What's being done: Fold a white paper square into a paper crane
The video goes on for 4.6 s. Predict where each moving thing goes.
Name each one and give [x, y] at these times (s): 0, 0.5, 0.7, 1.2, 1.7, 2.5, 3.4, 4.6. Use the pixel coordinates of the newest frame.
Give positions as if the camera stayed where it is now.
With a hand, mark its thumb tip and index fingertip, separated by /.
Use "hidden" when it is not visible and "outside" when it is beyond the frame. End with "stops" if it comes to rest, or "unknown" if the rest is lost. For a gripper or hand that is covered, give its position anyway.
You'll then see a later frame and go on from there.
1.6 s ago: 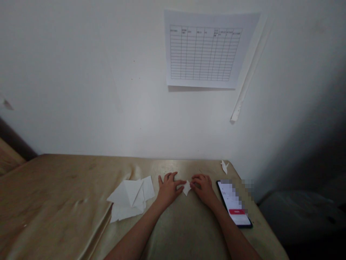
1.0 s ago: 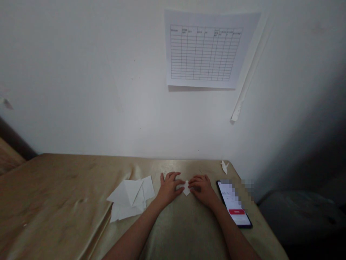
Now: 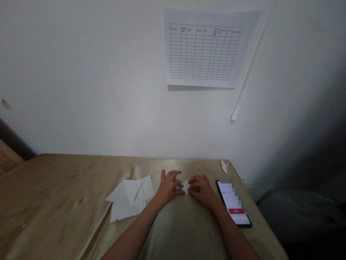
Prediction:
left hand: [185, 195]/[183, 189] [186, 194]/[184, 190] [186, 193]/[185, 189] [186, 191]/[186, 190] [185, 190]/[185, 190] [186, 184]/[185, 184] [184, 185]/[186, 183] [182, 187]/[186, 181]
right hand: [190, 191]/[189, 192] [190, 191]/[189, 191] [190, 192]/[189, 191] [190, 192]/[189, 191] [189, 192]/[189, 190] [191, 190]/[190, 188] [191, 184]/[189, 182] [192, 187]/[187, 180]

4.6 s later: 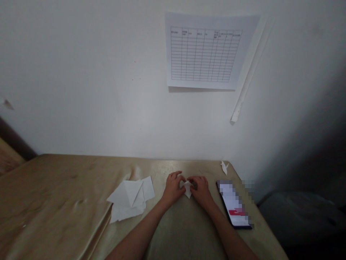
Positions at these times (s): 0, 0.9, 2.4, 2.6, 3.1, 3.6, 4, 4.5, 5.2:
left hand: [182, 188]/[186, 182] [182, 188]/[185, 183] [186, 200]/[184, 183] [186, 200]/[185, 183] [186, 200]/[184, 184] [186, 189]/[184, 183] [185, 182]/[185, 182] stops
right hand: [193, 188]/[188, 181] [192, 188]/[187, 182] [189, 189]/[190, 186] [190, 188]/[190, 186] [191, 186]/[190, 186] [189, 186]/[189, 188] [187, 189]/[187, 190] [188, 187]/[186, 189] [188, 185]/[187, 187]

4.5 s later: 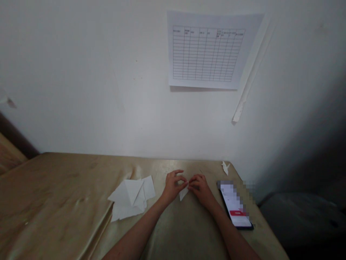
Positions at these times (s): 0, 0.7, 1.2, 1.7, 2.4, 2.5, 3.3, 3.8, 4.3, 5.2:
right hand: [188, 187]/[187, 189] [189, 185]/[188, 187] [189, 186]/[188, 187] [190, 186]/[189, 186] [191, 188]/[190, 188] [190, 188]/[190, 189] [190, 186]/[189, 186] [190, 187]/[189, 188] [190, 186]/[189, 187] [193, 183]/[192, 183]

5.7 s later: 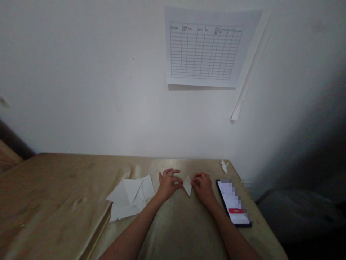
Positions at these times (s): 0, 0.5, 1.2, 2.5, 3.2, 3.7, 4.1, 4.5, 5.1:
left hand: [182, 186]/[183, 184] [183, 188]/[184, 185] [184, 188]/[182, 186] [184, 187]/[181, 185] [181, 181]/[181, 182] [181, 178]/[181, 179] [180, 176]/[181, 176] [179, 174]/[180, 175] [185, 189]/[188, 182]
right hand: [193, 183]/[192, 183] [192, 184]/[191, 185] [190, 186]/[189, 186] [186, 200]/[189, 184] [188, 190]/[187, 185] [188, 191]/[186, 184] [188, 191]/[185, 184] [187, 191]/[185, 185] [187, 190]/[188, 189]

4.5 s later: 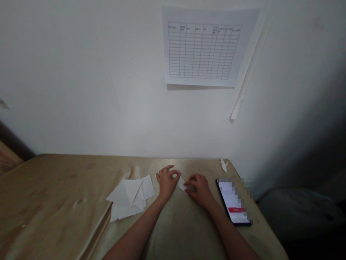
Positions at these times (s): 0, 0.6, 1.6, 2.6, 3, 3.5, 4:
left hand: [179, 174]/[179, 174] [185, 188]/[188, 182] [184, 193]/[184, 180] unknown

